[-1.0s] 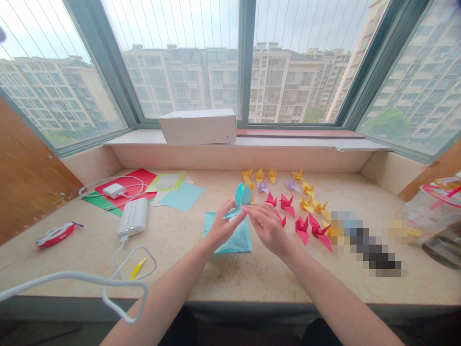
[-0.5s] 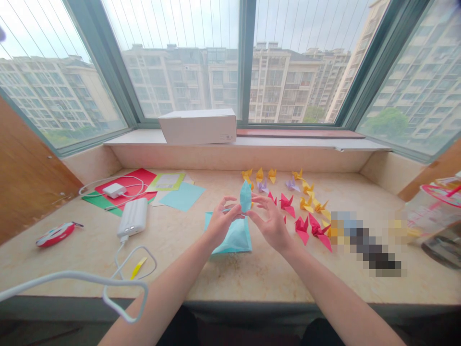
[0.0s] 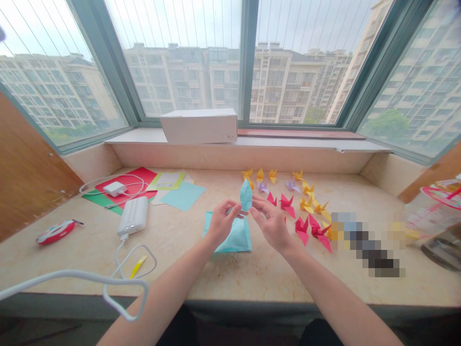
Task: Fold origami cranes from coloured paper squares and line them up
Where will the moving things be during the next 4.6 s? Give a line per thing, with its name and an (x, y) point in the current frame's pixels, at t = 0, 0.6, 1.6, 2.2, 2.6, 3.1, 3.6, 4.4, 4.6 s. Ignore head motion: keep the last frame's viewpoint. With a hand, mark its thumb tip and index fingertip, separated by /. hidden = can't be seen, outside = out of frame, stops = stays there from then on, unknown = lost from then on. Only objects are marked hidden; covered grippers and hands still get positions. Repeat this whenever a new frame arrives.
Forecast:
right hand: (252, 210)/(248, 202) (257, 205)/(253, 207) (248, 214)/(243, 209) (250, 213)/(248, 206) (251, 210)/(249, 206) (252, 209)/(251, 206) (247, 212)/(248, 202) (250, 210)/(256, 204) (250, 211)/(254, 206)

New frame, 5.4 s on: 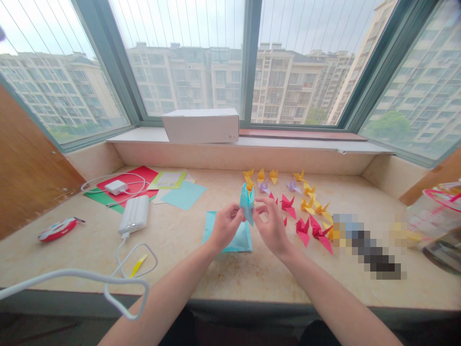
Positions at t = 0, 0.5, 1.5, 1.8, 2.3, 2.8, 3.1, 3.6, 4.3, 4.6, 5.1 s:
light blue origami paper crane: (247, 203) (244, 203) (239, 203) (236, 207) (237, 209) (252, 200) (243, 199) (248, 204) (248, 200) (245, 202) (244, 202)
left hand: (246, 209)/(247, 214) (249, 215)/(252, 215) (243, 208)/(248, 209) (239, 204)/(240, 210) (243, 206)/(244, 206) (251, 215)/(243, 207) (244, 207)/(237, 204) (250, 219)/(247, 206) (239, 208)/(237, 200) (232, 203)/(235, 199) (234, 201)/(241, 210)
right hand: (256, 211)/(255, 202) (253, 212)/(248, 206) (254, 212)/(246, 209) (249, 217)/(244, 212) (248, 213)/(245, 210) (258, 205)/(257, 203) (253, 210)/(248, 205) (253, 212)/(251, 199) (259, 206)/(256, 195) (256, 210)/(254, 205) (256, 212)/(250, 208)

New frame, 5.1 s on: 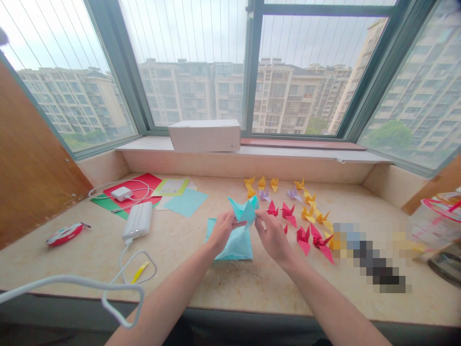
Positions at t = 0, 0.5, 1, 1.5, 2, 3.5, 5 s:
light blue origami paper crane: (245, 210) (245, 216) (247, 213) (245, 211) (239, 217) (229, 238) (233, 236)
left hand: (236, 208)/(242, 217) (246, 216)/(247, 219) (248, 217)/(248, 221) (237, 206)/(240, 214) (243, 213)/(242, 216) (219, 235)/(221, 233) (231, 241)/(232, 227)
right hand: (256, 220)/(251, 216) (259, 218)/(251, 214) (260, 210)/(261, 207) (258, 215)/(253, 215) (254, 223)/(244, 220) (231, 249)/(229, 226) (240, 233)/(244, 214)

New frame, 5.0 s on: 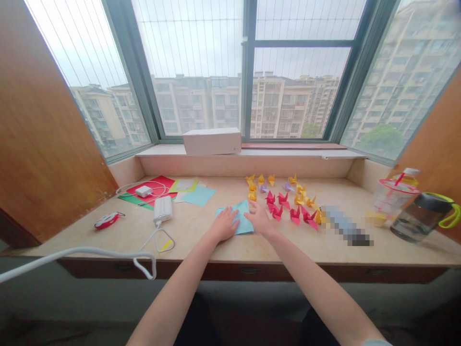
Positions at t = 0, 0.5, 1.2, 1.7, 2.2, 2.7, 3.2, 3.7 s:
stack of creased light blue sheets: (236, 223) (239, 206) (249, 215) (250, 213) (235, 214) stops
lavender paper crane: (288, 186) (288, 186) (288, 186) (288, 186) (288, 186) (288, 186) (286, 183) (268, 179)
left hand: (238, 222)/(238, 212) (233, 201)/(228, 196) (237, 203)/(237, 214) (233, 199)/(235, 206) (223, 200)/(217, 200) (227, 207)/(236, 202) (242, 232)/(249, 216) (243, 211)/(250, 200)
right hand: (245, 214)/(247, 200) (248, 207)/(246, 202) (261, 195)/(259, 202) (261, 194)/(262, 207) (244, 212)/(246, 214) (296, 181)/(294, 183) (285, 183)/(287, 181) (269, 180)/(264, 180)

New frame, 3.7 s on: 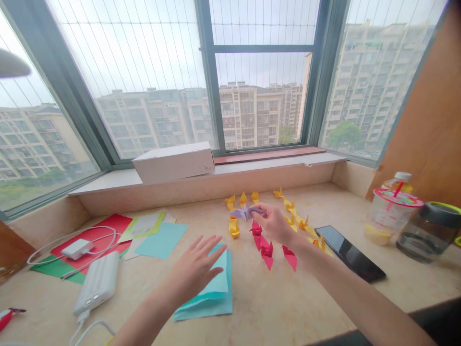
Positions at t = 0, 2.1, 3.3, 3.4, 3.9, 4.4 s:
lavender paper crane: (249, 211) (221, 244) (235, 252) (235, 251) (241, 251) (242, 229)
left hand: (221, 268)/(229, 246) (226, 246)/(223, 233) (228, 246)/(229, 239) (228, 247)/(231, 241) (226, 247)/(231, 244) (223, 243)/(226, 240)

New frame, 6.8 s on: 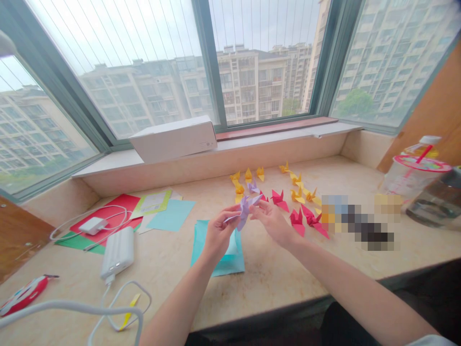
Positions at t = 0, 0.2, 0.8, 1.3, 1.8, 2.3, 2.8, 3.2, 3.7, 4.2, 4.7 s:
lavender paper crane: (244, 210) (246, 210) (245, 202) (242, 205) (235, 203) (234, 211) (234, 211) (235, 206) (242, 208) (247, 206) (250, 210)
left hand: (240, 217)/(242, 216) (242, 219)/(244, 218) (238, 217)/(239, 216) (235, 213)/(233, 213) (243, 220)/(238, 211) (239, 214)/(241, 211) (242, 219)/(237, 212) (238, 215)/(235, 207) (240, 218)/(237, 221) (244, 222)/(243, 224) (243, 225)/(246, 221)
right hand: (249, 208)/(244, 206) (253, 204)/(246, 207) (242, 219)/(245, 217) (254, 204)/(250, 204) (253, 215)/(245, 210) (255, 220)/(241, 216) (247, 216)/(246, 206) (245, 221)/(243, 218) (244, 227)/(240, 224) (247, 218)/(244, 224) (252, 219)/(245, 221)

